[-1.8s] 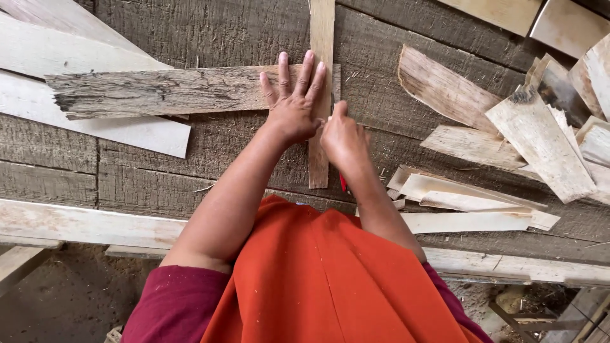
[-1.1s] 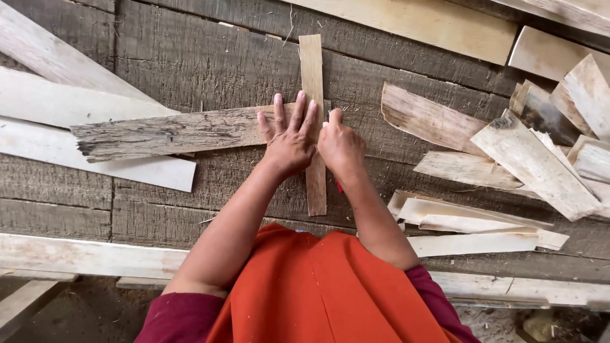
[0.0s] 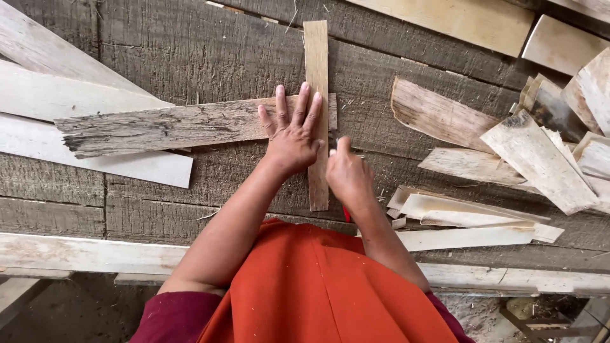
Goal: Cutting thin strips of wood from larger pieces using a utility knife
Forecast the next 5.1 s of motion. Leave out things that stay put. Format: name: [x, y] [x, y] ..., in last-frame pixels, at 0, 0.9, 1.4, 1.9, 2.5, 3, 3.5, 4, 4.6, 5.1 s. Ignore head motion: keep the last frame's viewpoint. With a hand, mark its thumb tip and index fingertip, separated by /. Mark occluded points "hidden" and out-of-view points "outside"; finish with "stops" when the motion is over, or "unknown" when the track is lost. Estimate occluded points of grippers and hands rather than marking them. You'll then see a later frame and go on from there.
red utility knife: [346, 211] [341, 196] [339, 202] [342, 207] [345, 212] hidden hidden hidden hidden hidden
right hand: [333, 154]/[339, 144] [327, 143]/[333, 134] [326, 147]/[334, 138] [325, 158]/[333, 148] [333, 157]/[339, 153] [336, 164]/[338, 154] [335, 163]/[338, 159] [336, 162]/[338, 159] [325, 158]/[329, 151] [334, 155]/[336, 151]

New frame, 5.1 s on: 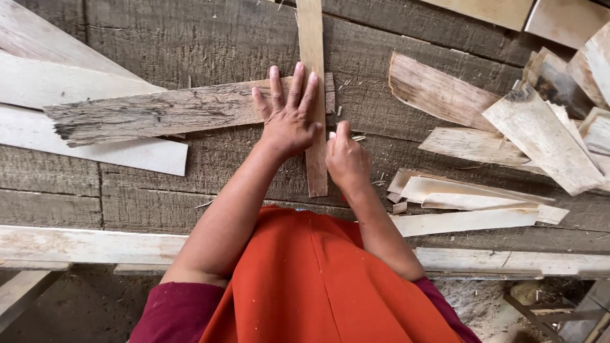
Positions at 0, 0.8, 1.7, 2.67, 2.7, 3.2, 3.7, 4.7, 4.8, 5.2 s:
red utility knife: hidden hidden [340, 149] [325, 121] [325, 121] [367, 123] [347, 142] [369, 132] [373, 128] [378, 124]
narrow wooden guide strip: [315, 95] [314, 94] [314, 97] [316, 102] [318, 100] [345, 78] [348, 80] [348, 80] [350, 84] [351, 77]
weathered dark-grained veneer strip: [191, 110] [191, 109] [190, 111] [186, 111] [184, 112] [189, 111] [179, 93] [258, 111] [249, 108] [210, 114]
left hand: [321, 127]/[315, 76] [321, 128]/[315, 76] [318, 127]/[314, 78] [281, 130]/[299, 72] [276, 131]/[296, 73] [279, 135]/[289, 81] [281, 148]/[309, 108] [236, 104]/[253, 107] [218, 104]/[231, 108] [214, 108]/[222, 77]
right hand: [332, 138]/[335, 134] [327, 142]/[331, 136] [327, 96]/[334, 89] [306, 144]/[329, 121] [307, 145]/[329, 121] [358, 127]/[375, 112] [328, 154]/[338, 134] [355, 140]/[370, 135] [351, 134]/[378, 125] [358, 130]/[381, 119]

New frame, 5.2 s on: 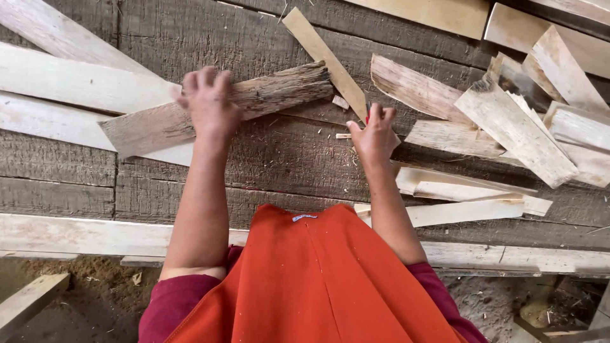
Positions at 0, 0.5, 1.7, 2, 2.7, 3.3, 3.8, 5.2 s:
red utility knife: [367, 118] [356, 118] [326, 134] [323, 133] [358, 109] [356, 119] [330, 95] [344, 162]
narrow wooden guide strip: [341, 78] [332, 72] [315, 90] [315, 92] [316, 95] [317, 95] [315, 91] [314, 90]
weathered dark-grained veneer strip: [219, 108] [177, 102] [233, 99] stops
left hand: [223, 102]/[230, 76] [226, 120]/[232, 66] [315, 106]/[309, 70] [315, 107]/[310, 70] [319, 119]/[314, 72] [318, 117]/[315, 71] [317, 114]/[315, 69] [295, 111]/[314, 71]
right hand: [350, 125]/[370, 114] [346, 122]/[360, 110] [314, 139]/[330, 123] [313, 141]/[328, 122] [357, 110]/[357, 109] [356, 99]/[357, 102] [332, 92]/[335, 91] [331, 110]/[336, 111]

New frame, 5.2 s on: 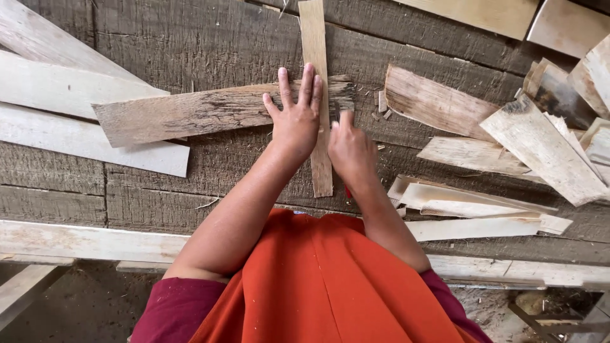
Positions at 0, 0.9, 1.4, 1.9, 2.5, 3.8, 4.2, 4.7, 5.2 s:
red utility knife: [346, 183] [339, 127] [335, 93] [349, 183] [331, 86] [348, 189] [354, 172] [361, 151] [364, 138]
narrow wooden guide strip: [318, 98] [319, 100] [318, 101] [319, 100] [319, 101] [318, 99] [318, 99] [360, 94] [359, 94]
weathered dark-grained veneer strip: [225, 108] [226, 111] [225, 111] [225, 113] [226, 113] [224, 111] [225, 109] [209, 109] [101, 141]
left hand: [296, 121]/[319, 77] [315, 121]/[318, 82] [311, 127]/[316, 83] [310, 119]/[317, 82] [303, 125]/[317, 83] [303, 122]/[317, 81] [320, 130]/[317, 80] [281, 129]/[300, 87] [254, 158]/[271, 113]
right hand: [336, 125]/[341, 125] [333, 129]/[335, 128] [334, 105]/[339, 102] [331, 118]/[335, 119] [332, 97]/[337, 89] [328, 129]/[334, 129] [310, 157]/[334, 137] [344, 139]/[365, 133] [348, 147]/[364, 137]

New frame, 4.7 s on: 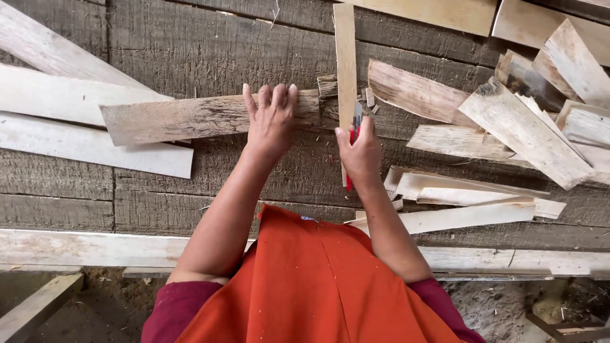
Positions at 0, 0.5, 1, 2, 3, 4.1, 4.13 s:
red utility knife: [353, 143] [354, 131] [367, 133] [381, 152] [372, 196] [425, 157] [429, 153]
narrow wooden guide strip: [347, 91] [346, 91] [347, 96] [299, 137] [292, 142] [302, 126] [302, 126]
weathered dark-grained veneer strip: [210, 116] [109, 151] [117, 150] stops
small dark wood offcut: [327, 88] [327, 88] [327, 88] [329, 138] [347, 161] stops
left hand: [277, 129]/[292, 89] [254, 157]/[268, 114] [314, 140]/[326, 111] [315, 141]/[323, 138] [310, 174]/[329, 172] [389, 104]/[390, 109] [390, 101]/[392, 109]
right hand: [336, 133]/[354, 126] [341, 142]/[354, 130] [347, 143]/[370, 134] [369, 146]/[354, 126] [369, 197]/[371, 181] [439, 138]/[449, 135] [443, 134]/[453, 131]

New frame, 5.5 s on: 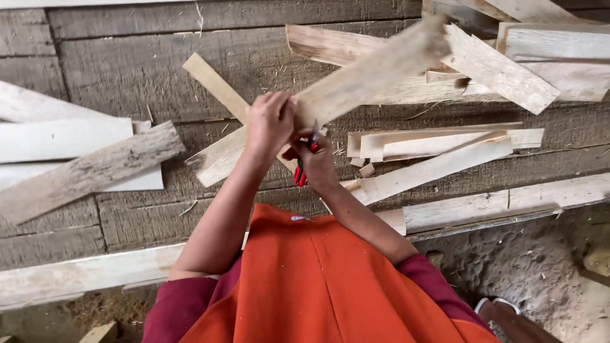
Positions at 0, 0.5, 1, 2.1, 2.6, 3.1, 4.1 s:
red utility knife: [306, 157] [297, 163] [305, 159] [303, 149] [305, 150] [304, 124] [297, 112]
narrow wooden guide strip: [240, 110] [240, 110] [239, 104] [274, 96] [272, 101] [273, 104] [266, 87]
pale veneer strip with dark tip: [324, 100] [241, 140] [171, 155] [172, 125] [174, 126] stops
left hand: [292, 104]/[292, 101] [260, 114]/[254, 125] [207, 118]/[205, 131] [258, 115]/[242, 68] [272, 107]/[256, 72] [274, 109]/[257, 71] [276, 110]/[260, 68]
right hand: [290, 140]/[292, 139] [282, 152]/[284, 152] [281, 156]/[295, 144] [281, 139]/[295, 113] [279, 144]/[291, 117] [297, 123]/[301, 92] [283, 84]/[286, 85]

